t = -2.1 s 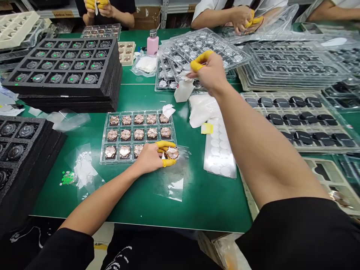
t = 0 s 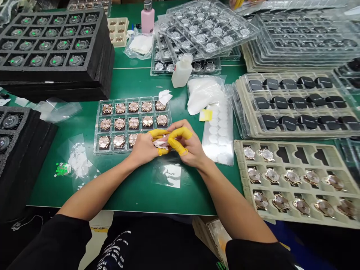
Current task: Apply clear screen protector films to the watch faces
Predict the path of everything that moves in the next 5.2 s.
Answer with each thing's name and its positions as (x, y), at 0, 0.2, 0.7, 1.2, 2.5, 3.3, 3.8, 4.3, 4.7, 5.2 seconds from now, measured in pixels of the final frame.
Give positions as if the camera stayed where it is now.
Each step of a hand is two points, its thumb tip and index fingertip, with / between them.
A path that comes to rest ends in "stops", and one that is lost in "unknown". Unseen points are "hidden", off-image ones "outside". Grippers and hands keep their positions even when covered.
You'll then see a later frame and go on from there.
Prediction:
small white wiping cloth: (160, 143) (183, 120) (188, 125) (193, 130) stops
small yellow squeegee: (206, 116) (206, 116) (206, 116) (206, 116) (206, 116) (206, 116) (206, 116) (210, 118) (177, 142) (175, 135)
right hand: (172, 140)/(171, 141) (201, 120)/(203, 118) (178, 136)/(182, 135) (172, 140)/(172, 139) (172, 140)/(171, 140) (172, 139)/(171, 140) (198, 118)/(201, 113) (208, 123)/(214, 114) (183, 142)/(174, 145) (182, 133)/(172, 134)

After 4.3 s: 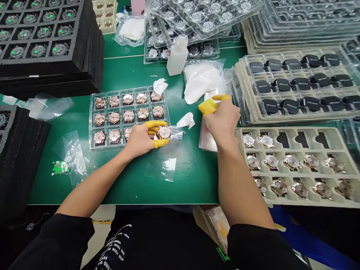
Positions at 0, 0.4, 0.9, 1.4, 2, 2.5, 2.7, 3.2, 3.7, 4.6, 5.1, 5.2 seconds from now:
rose gold watch case: hidden hidden hidden hidden hidden hidden hidden hidden hidden (145, 133) (145, 134) (159, 125)
small yellow squeegee: (207, 106) (172, 133) (170, 126) (172, 135) (169, 133) (167, 131) (167, 133) (172, 130) (191, 103) stops
left hand: (168, 145)/(167, 126) (168, 144)/(167, 126) (168, 144)/(167, 124) (167, 143)/(165, 124) (167, 142)/(164, 122) (164, 143)/(163, 118) (165, 143)/(166, 123) (166, 144)/(166, 126) (167, 144)/(166, 126) (180, 191)/(186, 175) (168, 206)/(178, 186) (169, 195)/(176, 178)
right hand: (204, 112)/(210, 102) (179, 133)/(170, 136) (177, 123)/(167, 125) (179, 130)/(167, 136) (176, 132)/(166, 134) (167, 133)/(164, 134) (171, 134)/(166, 134) (172, 134)/(169, 133) (170, 129)/(168, 118) (165, 127)/(163, 124) (145, 134)/(147, 131) (151, 127)/(154, 124)

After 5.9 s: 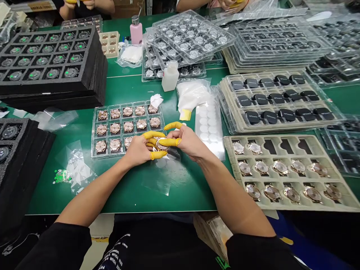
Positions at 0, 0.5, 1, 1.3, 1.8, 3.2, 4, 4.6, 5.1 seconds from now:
small white wiping cloth: (177, 125) (174, 124) (164, 137) (166, 137) (167, 137) (169, 65) (168, 141) (166, 138) (184, 121)
left hand: (166, 157)/(164, 138) (164, 149)/(161, 132) (165, 150)/(160, 132) (166, 152)/(162, 134) (166, 151)/(163, 134) (165, 151)/(164, 135) (164, 151)/(162, 132) (165, 153)/(164, 135) (165, 146)/(159, 130)
right hand: (160, 143)/(165, 131) (175, 127)/(173, 125) (164, 137)/(159, 135) (165, 137)/(162, 136) (163, 138)/(161, 138) (171, 66)/(177, 64) (165, 141)/(161, 139) (165, 138)/(162, 138) (180, 129)/(181, 119)

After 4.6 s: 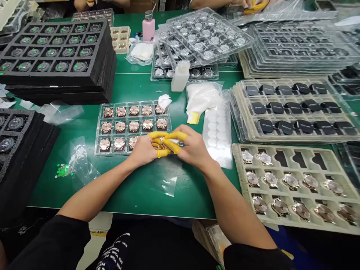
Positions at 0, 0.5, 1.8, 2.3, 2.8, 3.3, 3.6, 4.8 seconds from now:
small white wiping cloth: (173, 141) (193, 124) (194, 129) stops
right hand: (172, 141)/(169, 141) (188, 132)/(190, 122) (181, 148)/(179, 148) (176, 139)/(178, 138) (171, 143)/(171, 142) (170, 143)/(170, 144) (170, 142)/(170, 142) (188, 128)/(189, 125)

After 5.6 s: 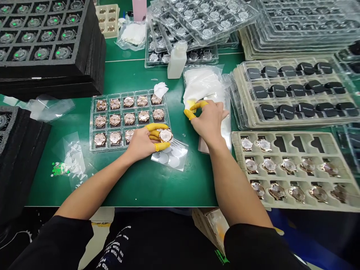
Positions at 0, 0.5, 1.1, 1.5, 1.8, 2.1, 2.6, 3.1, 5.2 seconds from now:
small yellow squeegee: (193, 105) (208, 114) (173, 136) (174, 134) (178, 130) (171, 138) (172, 142) (172, 139) (188, 107)
right hand: (188, 113)/(193, 108) (201, 110)/(201, 110) (174, 140)/(171, 137) (171, 138)/(170, 139) (179, 131)/(176, 133) (181, 136)/(170, 141) (181, 140)/(172, 145) (181, 138)/(165, 140) (140, 134)/(139, 134)

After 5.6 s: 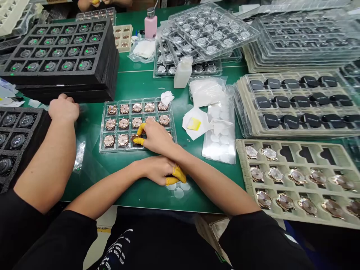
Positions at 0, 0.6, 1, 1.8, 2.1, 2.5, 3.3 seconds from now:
rose gold watch case: (137, 140) (172, 140) (171, 140) (169, 137) stops
small white wiping cloth: (219, 127) hidden hidden (203, 124) (174, 142) (172, 139) (177, 139)
right hand: (138, 139)/(140, 137) (173, 141)/(178, 126) (180, 136)/(183, 126) (202, 126)/(203, 121) (175, 139)/(172, 137) (174, 140)/(168, 140) (173, 139)/(171, 139)

